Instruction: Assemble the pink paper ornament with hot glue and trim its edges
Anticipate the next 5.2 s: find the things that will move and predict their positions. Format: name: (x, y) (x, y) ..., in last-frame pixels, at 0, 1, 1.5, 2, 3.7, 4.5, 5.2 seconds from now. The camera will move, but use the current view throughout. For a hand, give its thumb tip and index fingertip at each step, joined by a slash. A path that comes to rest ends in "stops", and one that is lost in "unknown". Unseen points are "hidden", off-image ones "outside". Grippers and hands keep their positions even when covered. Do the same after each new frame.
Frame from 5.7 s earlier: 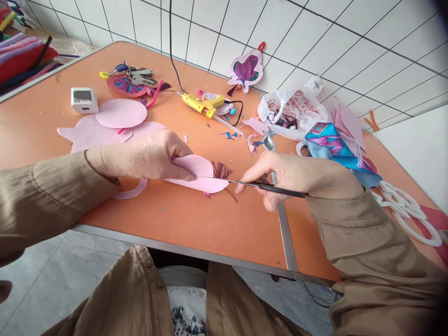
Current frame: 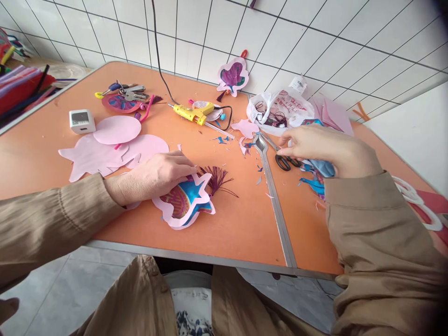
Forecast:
pink paper ornament with tassel: (184, 200) (183, 196) (187, 176) (194, 164) stops
yellow hot glue gun: (192, 114) (192, 114) (192, 114) (192, 114) (192, 114) (190, 117) (224, 106)
left hand: (191, 177)/(193, 179) (189, 167)/(184, 174) (180, 149)/(184, 151) (190, 170)/(186, 173) (189, 166)/(184, 175) stops
right hand: (278, 152)/(281, 151) (210, 178)/(205, 179) (216, 173)/(199, 182) (216, 166)/(204, 166) (216, 176)/(212, 181) (209, 117)/(189, 109) unknown

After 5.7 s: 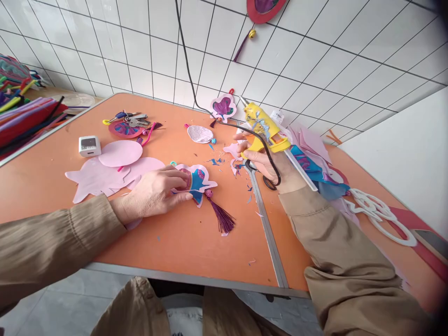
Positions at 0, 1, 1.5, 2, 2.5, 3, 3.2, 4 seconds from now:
yellow hot glue gun: (265, 128) (318, 173) (256, 189) (232, 195) (231, 196) (236, 196) (238, 197) (233, 197)
left hand: (193, 195)/(189, 194) (189, 174)/(201, 173) (199, 190)/(191, 196) (202, 190)/(187, 197) (202, 190)/(190, 197) (201, 190)/(191, 197) (200, 190)/(187, 197) (202, 189)/(187, 196)
right hand: (237, 149)/(234, 144) (264, 176)/(268, 162) unknown

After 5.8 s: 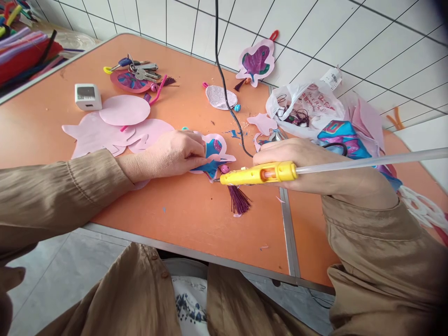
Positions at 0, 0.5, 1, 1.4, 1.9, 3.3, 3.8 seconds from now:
yellow hot glue gun: (259, 175) (244, 173) (240, 171) (233, 170) (235, 169) (234, 178) (244, 172)
left hand: (215, 161)/(193, 166) (199, 156)/(196, 163) (199, 153)/(193, 164) (198, 152)/(189, 164) (196, 150)/(188, 163) stops
right hand: (259, 171)/(279, 174) (248, 168)/(260, 175) (239, 168)/(255, 173) (231, 171)/(249, 175) (228, 172)/(251, 174) (237, 173)/(247, 180) (243, 167)/(260, 176)

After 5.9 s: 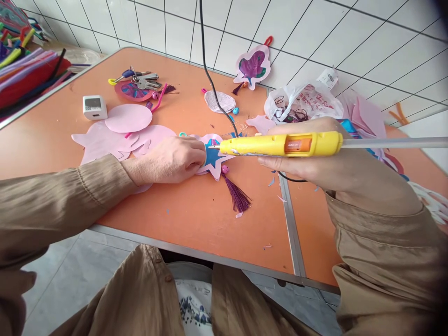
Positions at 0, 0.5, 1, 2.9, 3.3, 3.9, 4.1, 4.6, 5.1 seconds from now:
pink paper ornament with tassel: (209, 157) (208, 154) (211, 152) (206, 149) stops
yellow hot glue gun: (280, 146) (271, 125) (256, 130) (251, 135) stops
left hand: (203, 161)/(194, 171) (195, 156)/(196, 166) (210, 160)/(204, 164) (208, 175)/(211, 177) (210, 173)/(208, 178) (210, 180)/(210, 180) (211, 180)/(210, 181) (213, 181)/(214, 179) (213, 182)/(216, 177)
right hand: (256, 157)/(279, 159) (255, 136)/(265, 142) (258, 140)/(249, 117) (224, 164)/(218, 175) (219, 166)/(221, 176) (223, 164)/(221, 177) (225, 162)/(220, 174) (230, 156)/(213, 163) (234, 163)/(218, 170)

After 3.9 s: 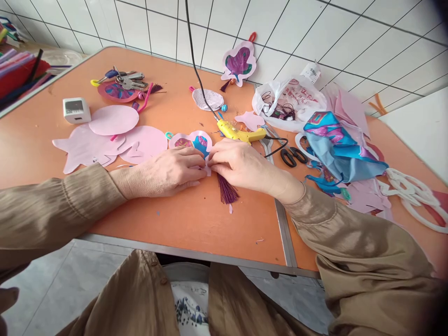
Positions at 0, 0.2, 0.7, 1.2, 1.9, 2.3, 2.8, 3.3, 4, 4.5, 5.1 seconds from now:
pink paper ornament with tassel: (194, 148) (194, 148) (193, 146) (193, 146) (197, 147) (196, 151) (192, 160) (203, 138) (219, 121) (211, 136) (202, 173)
left hand: (200, 179)/(201, 179) (201, 179)/(201, 180) (203, 180)/(205, 177) (203, 181)/(206, 176) (205, 185)/(209, 175) (179, 140)/(178, 131) (177, 146)/(186, 132) (179, 103)/(194, 124) (204, 146)/(218, 140) (207, 148)/(201, 161) (198, 162)/(189, 174)
right hand: (213, 162)/(212, 175) (215, 160)/(211, 172) (219, 154)/(203, 162) (224, 161)/(208, 169) (225, 145)/(202, 135) (224, 148)/(205, 134) (215, 154)/(203, 133) (215, 147)/(219, 144) (217, 140)/(220, 132) (204, 157)/(199, 140) (220, 158)/(211, 137)

